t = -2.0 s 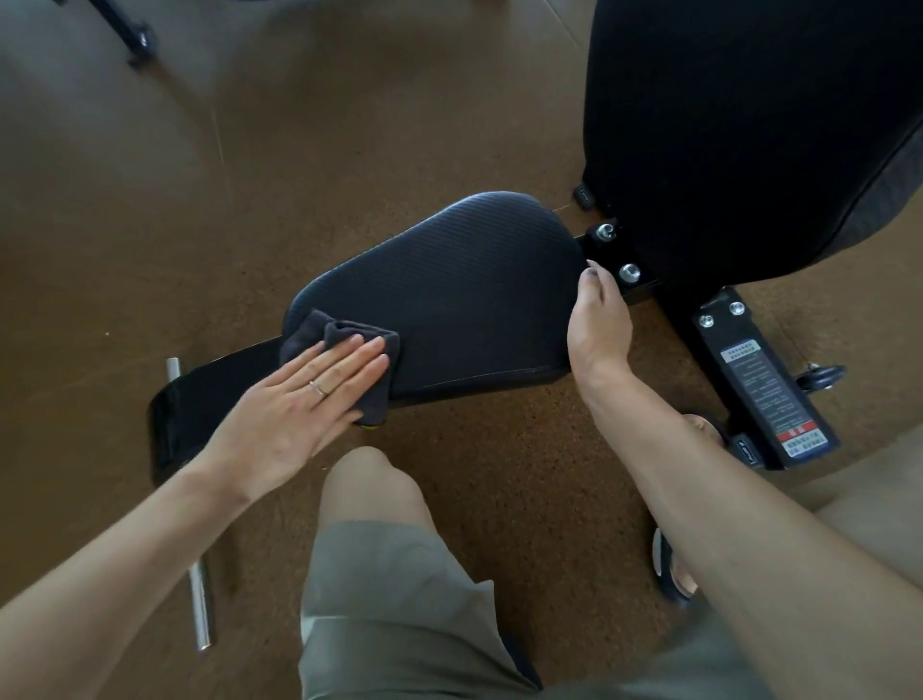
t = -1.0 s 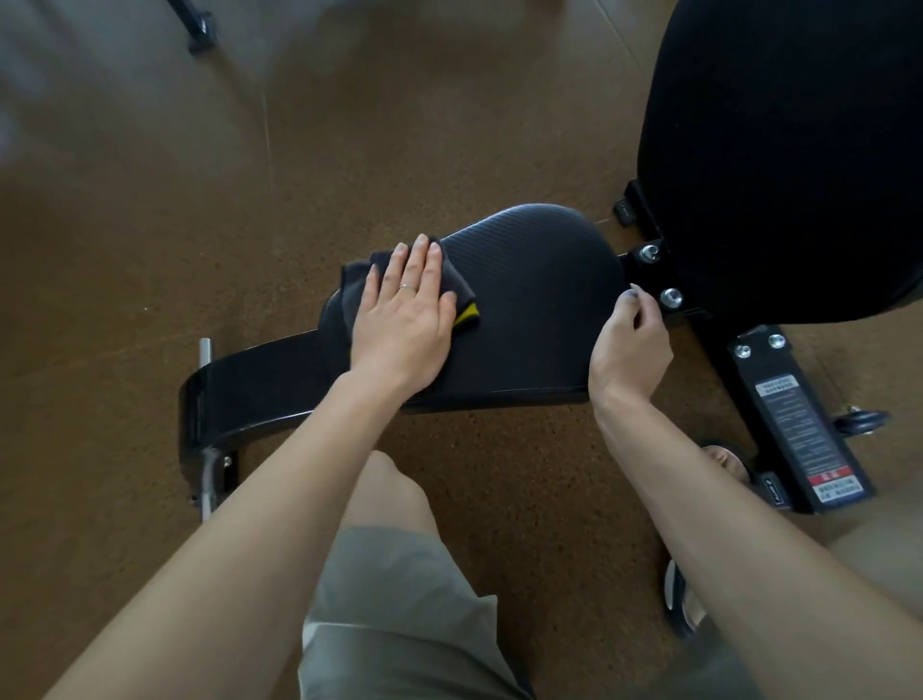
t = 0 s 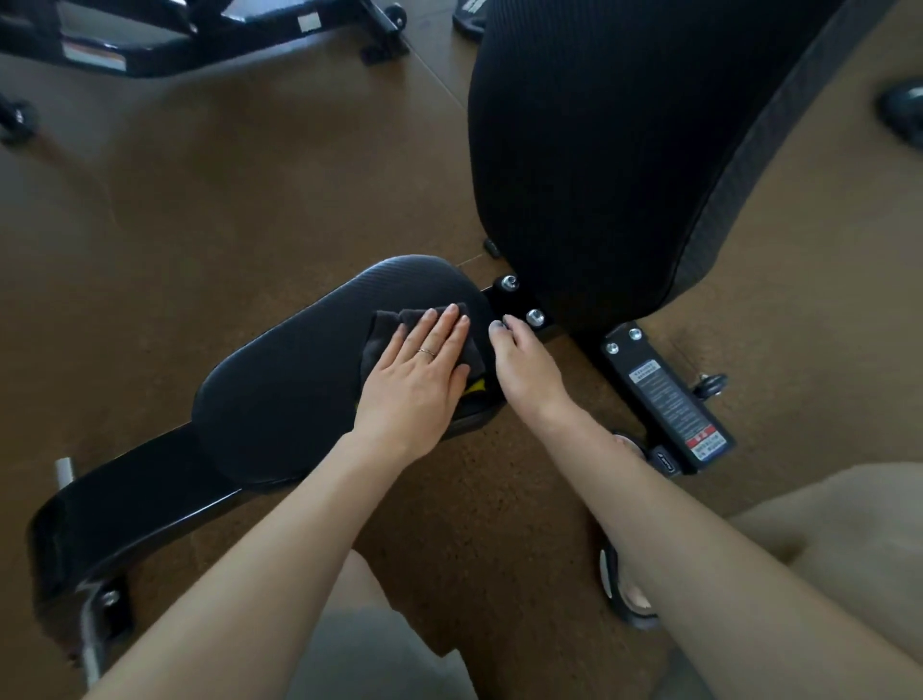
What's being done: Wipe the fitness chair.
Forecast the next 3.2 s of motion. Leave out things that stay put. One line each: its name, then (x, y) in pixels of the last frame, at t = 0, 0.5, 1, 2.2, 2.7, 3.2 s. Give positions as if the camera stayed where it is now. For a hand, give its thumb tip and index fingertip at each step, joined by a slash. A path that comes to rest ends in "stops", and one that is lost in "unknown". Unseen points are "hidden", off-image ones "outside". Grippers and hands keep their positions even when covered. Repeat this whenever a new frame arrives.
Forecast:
gray cleaning cloth with yellow trim: (421, 351) (425, 378) (483, 286) (607, 134) (552, 148) (511, 158)
left hand: (465, 360)/(460, 309) (472, 421)/(466, 352) (488, 301)/(493, 256) (676, 135)/(590, 106) unknown
right hand: (496, 319)/(503, 306) (747, 250)/(720, 254) (810, 131)/(752, 113) (870, 10)/(775, 20) unknown

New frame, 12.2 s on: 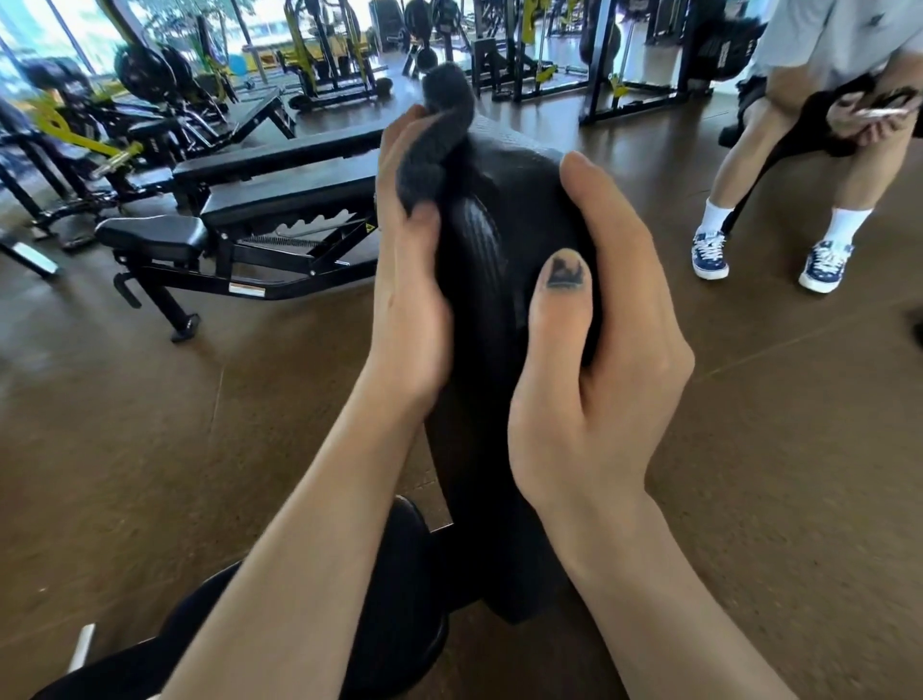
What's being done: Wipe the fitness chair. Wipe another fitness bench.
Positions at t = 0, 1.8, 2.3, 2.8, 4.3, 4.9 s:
gray cleaning cloth with yellow trim: (434, 141) hidden hidden (381, 279) outside outside

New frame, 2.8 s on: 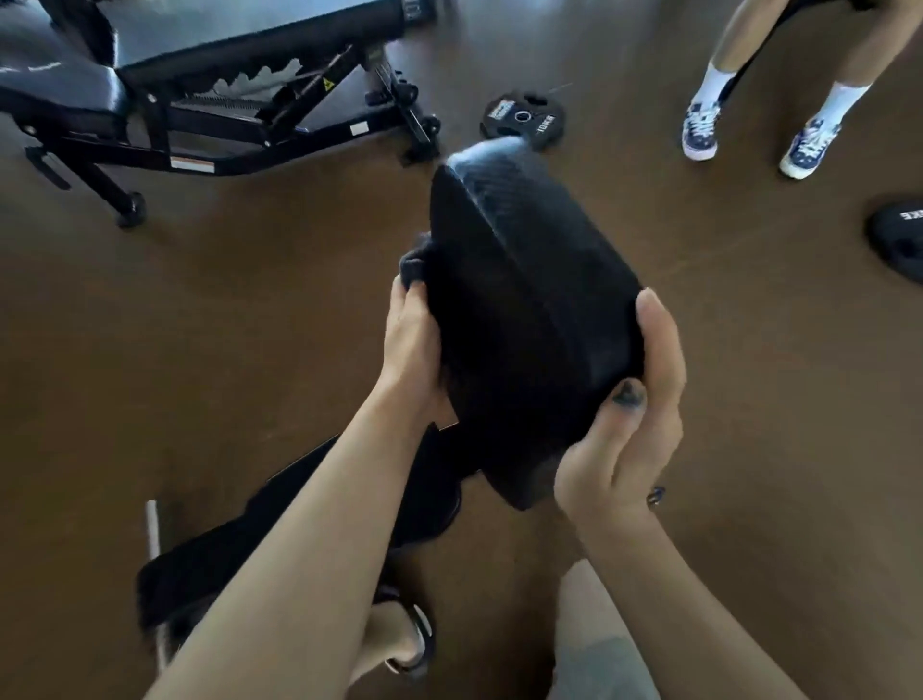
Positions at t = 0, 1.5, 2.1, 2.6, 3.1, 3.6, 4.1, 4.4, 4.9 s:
gray cleaning cloth with yellow trim: (414, 266) outside outside outside outside outside outside outside outside
left hand: (415, 275)/(433, 253) outside outside outside outside outside outside outside outside
right hand: (626, 358)/(643, 295) outside outside outside outside outside outside outside outside

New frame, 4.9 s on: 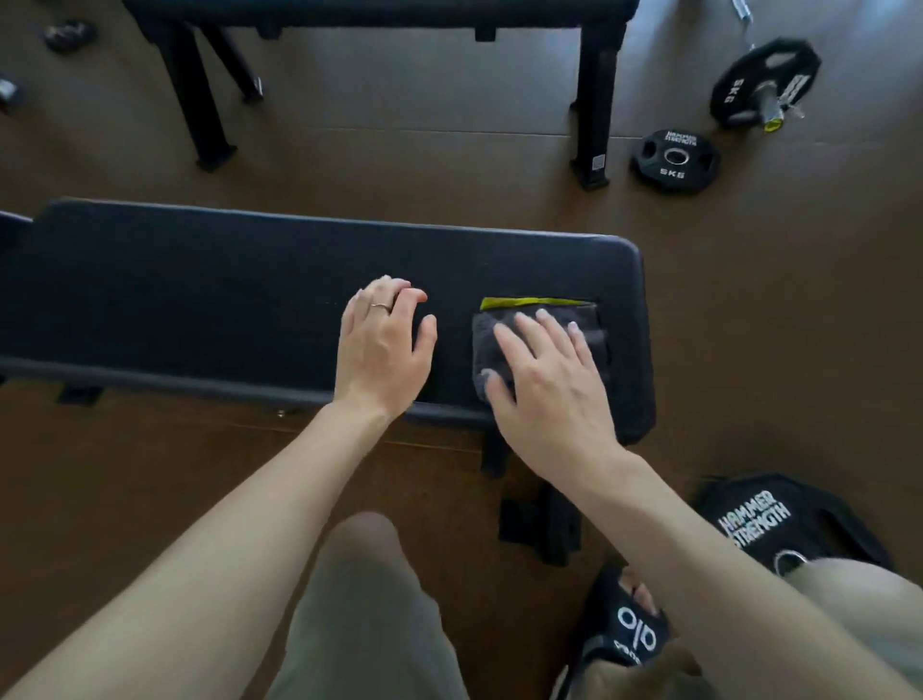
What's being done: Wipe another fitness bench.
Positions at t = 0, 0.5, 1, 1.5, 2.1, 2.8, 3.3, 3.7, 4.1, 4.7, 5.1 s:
gray cleaning cloth with yellow trim: (537, 343) (536, 292) (526, 334) (592, 361) (563, 385) (521, 382) (600, 386) (549, 385) (555, 349) (553, 256) (607, 370)
left hand: (427, 317)/(418, 301) (424, 320)/(422, 303) (413, 323)/(421, 307) (410, 326)/(419, 310) (407, 326)/(416, 314) (405, 327)/(416, 312) (407, 327)/(416, 311) (405, 332)/(416, 314) (409, 329)/(417, 313) (404, 330)/(416, 312) (414, 327)/(419, 313)
right hand: (490, 371)/(498, 326) (480, 305)/(499, 261) (470, 338)/(488, 292) (546, 364)/(564, 320) (497, 386)/(526, 341) (469, 372)/(513, 331) (556, 374)/(589, 335) (512, 379)/(544, 335) (507, 339)/(552, 301) (519, 239)/(533, 215) (596, 366)/(633, 329)

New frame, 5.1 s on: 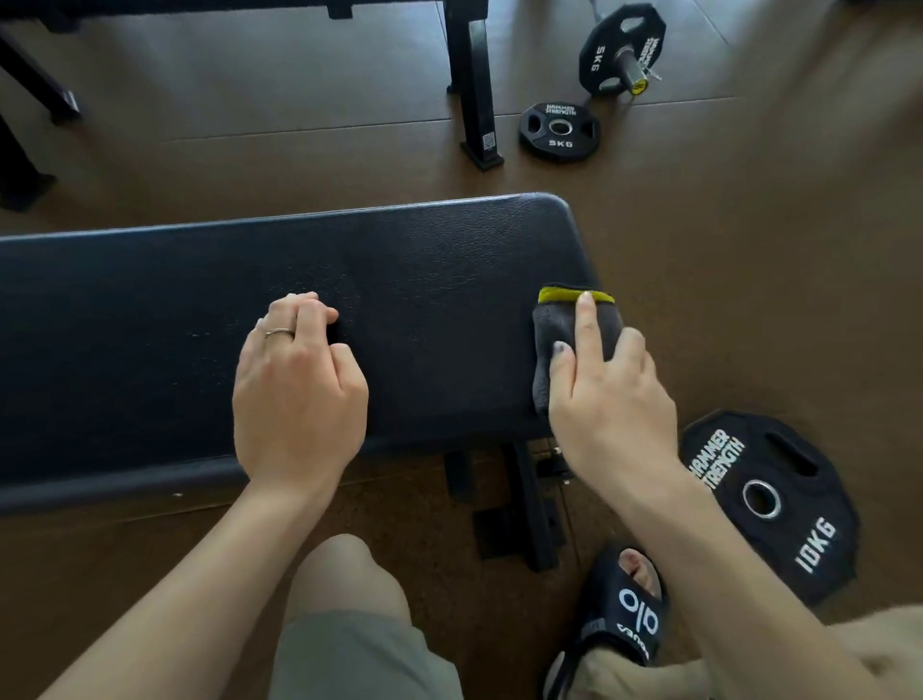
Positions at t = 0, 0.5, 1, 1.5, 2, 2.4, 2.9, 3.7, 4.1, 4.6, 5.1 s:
gray cleaning cloth with yellow trim: (574, 343) (581, 361) (583, 366) (452, 372) (313, 333) (296, 397) (292, 393) (227, 280) (291, 241) (208, 244) (181, 367)
left hand: (326, 342)/(329, 324) (330, 344)/(328, 322) (330, 344)/(330, 322) (292, 343)/(304, 314) (116, 357)/(124, 355) (104, 362)/(125, 357) (107, 366)/(125, 359) (81, 370)/(111, 361) (74, 371)/(99, 372) (63, 373)/(93, 377) outside
right hand: (562, 342)/(591, 290) (572, 362)/(606, 308) (571, 368)/(601, 314) (403, 405)/(414, 333) (252, 359)/(257, 296) (251, 434)/(234, 366) (249, 408)/(230, 347) (166, 295)/(164, 246) (252, 240)/(256, 203) (158, 241)/(170, 204) (132, 404)/(106, 335)

